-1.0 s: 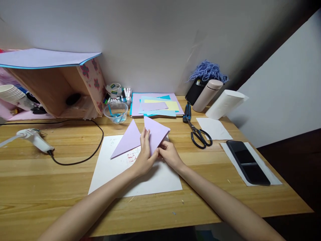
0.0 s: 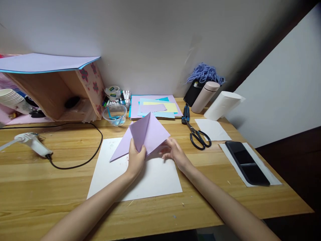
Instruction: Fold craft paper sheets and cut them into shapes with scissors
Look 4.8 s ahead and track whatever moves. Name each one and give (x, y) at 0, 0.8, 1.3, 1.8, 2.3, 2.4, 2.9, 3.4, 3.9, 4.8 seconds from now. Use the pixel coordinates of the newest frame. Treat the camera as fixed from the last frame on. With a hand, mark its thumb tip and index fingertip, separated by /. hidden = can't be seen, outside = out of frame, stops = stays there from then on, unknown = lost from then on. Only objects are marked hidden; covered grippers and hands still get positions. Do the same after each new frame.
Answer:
folded lilac paper triangle: (150, 134) (169, 141) (168, 138) (169, 136) (160, 132) (156, 130) (156, 130) (161, 137) (166, 138) (160, 135)
folded lilac paper triangle: (123, 146) (133, 139) (134, 139) (128, 132) (180, 151) (176, 141) (170, 141) (160, 138) (168, 137) (161, 134)
left hand: (144, 146)/(141, 135) (137, 150)/(135, 131) (131, 145)/(134, 135) (119, 131)/(123, 129) (163, 152)/(171, 140) (162, 147)/(168, 134) (158, 138)/(159, 143) (150, 135)/(147, 129) (157, 134)/(160, 135) (148, 139)/(149, 140)
right hand: (167, 139)/(165, 141) (175, 140)/(176, 141) (177, 139)/(178, 142) (177, 139)/(179, 141) (174, 141)/(173, 142) (172, 143)/(171, 142) (176, 135)/(170, 140) (176, 133)/(167, 136) (176, 137)/(173, 137) (169, 141)/(169, 132)

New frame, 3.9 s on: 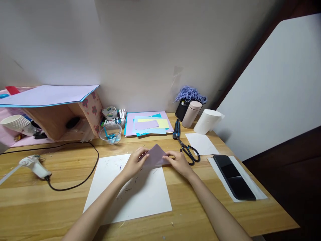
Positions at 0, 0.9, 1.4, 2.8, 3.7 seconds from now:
folded lilac paper triangle: (156, 157) (150, 153) (144, 149) (136, 141) (136, 141)
folded lilac paper triangle: (156, 157) (152, 153) (148, 150) (144, 146) (144, 146)
left hand: (147, 154)/(150, 154) (140, 158)/(141, 158) (131, 152)/(132, 151) (132, 131)/(132, 131) (134, 129)/(130, 126)
right hand: (164, 156)/(163, 155) (159, 158)/(159, 150) (163, 153)/(161, 156) (145, 131)/(144, 128) (144, 130)/(141, 127)

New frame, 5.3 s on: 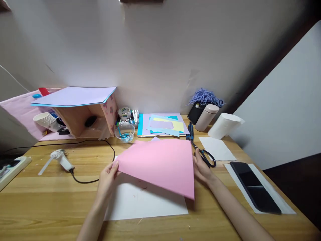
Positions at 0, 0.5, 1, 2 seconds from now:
pink paper sheet: (160, 165) (161, 166) (161, 166) (159, 180)
pink paper sheet: (160, 165) (161, 166) (161, 167) (169, 157)
left hand: (121, 163)/(121, 161) (131, 176)/(128, 182) (131, 179)/(126, 186) (128, 181)/(126, 174)
right hand: (191, 152)/(179, 159) (184, 159)/(188, 162) (187, 159)/(189, 161) (197, 131)/(197, 131)

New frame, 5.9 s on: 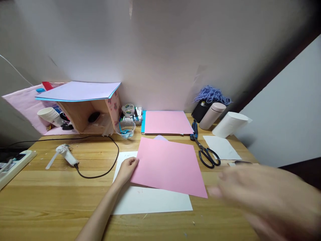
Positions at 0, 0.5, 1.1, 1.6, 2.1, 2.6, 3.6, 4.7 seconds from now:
pink paper sheet: (168, 165) (163, 155) (168, 149) (165, 146) (166, 154) (159, 159) (155, 159) (159, 143)
left hand: (139, 159)/(139, 164) (133, 155)/(135, 156) (139, 158)/(138, 155) (138, 158)/(139, 156) (139, 156)/(141, 157) (144, 156)/(145, 162) (146, 162)/(149, 162) (141, 125)/(145, 119)
right hand: (224, 187)/(209, 178) (192, 151)/(191, 150) (200, 148)/(196, 147) (197, 149)/(195, 148) (194, 151)/(192, 150) (180, 181)/(173, 150) (153, 182)/(147, 163) (172, 131)/(172, 127)

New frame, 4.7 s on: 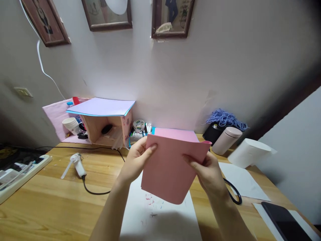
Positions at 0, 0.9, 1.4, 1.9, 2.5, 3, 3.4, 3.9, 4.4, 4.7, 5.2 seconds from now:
pink paper sheet: (171, 167) (171, 167) (170, 168) (161, 167) (161, 167) (165, 173) (174, 160) (173, 154) (174, 153) (168, 150) (165, 147)
left hand: (154, 147)/(158, 141) (154, 144)/(157, 146) (153, 143)/(158, 144) (145, 138)/(148, 139) (148, 140)/(150, 140) (156, 141)/(158, 142) (163, 146)/(165, 151) (159, 142)/(159, 151) (162, 144)/(163, 145) (155, 140)/(156, 142) (156, 142)/(156, 147)
right hand: (184, 156)/(184, 152) (183, 159)/(183, 157) (181, 159)/(182, 158) (184, 150)/(179, 144) (191, 144)/(188, 152) (191, 142)/(187, 143) (201, 138)/(198, 137) (191, 141)/(186, 142) (191, 141)/(190, 146) (184, 145)/(182, 150) (179, 144)/(182, 153)

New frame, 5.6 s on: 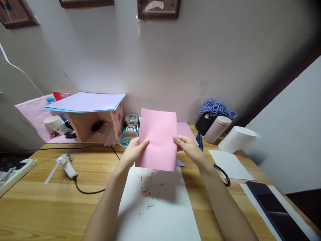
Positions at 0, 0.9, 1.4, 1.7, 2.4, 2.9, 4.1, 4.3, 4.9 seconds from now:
pink paper sheet: (157, 140) (158, 134) (156, 129) (155, 129) (155, 129) (159, 147) (175, 126) (175, 127) (160, 122)
left hand: (152, 140)/(152, 142) (152, 141)/(149, 139) (148, 138)/(146, 137) (146, 138)/(145, 137) (146, 137)/(143, 136) (145, 148)/(144, 148) (164, 146)/(163, 152) (164, 148)/(163, 153) (152, 145)/(149, 152)
right hand: (173, 138)/(173, 145) (171, 140)/(173, 147) (167, 146)/(168, 153) (166, 150)/(166, 154) (166, 159)/(165, 157) (172, 150)/(173, 155) (166, 150)/(169, 154) (168, 151)/(170, 155) (189, 139)/(190, 140)

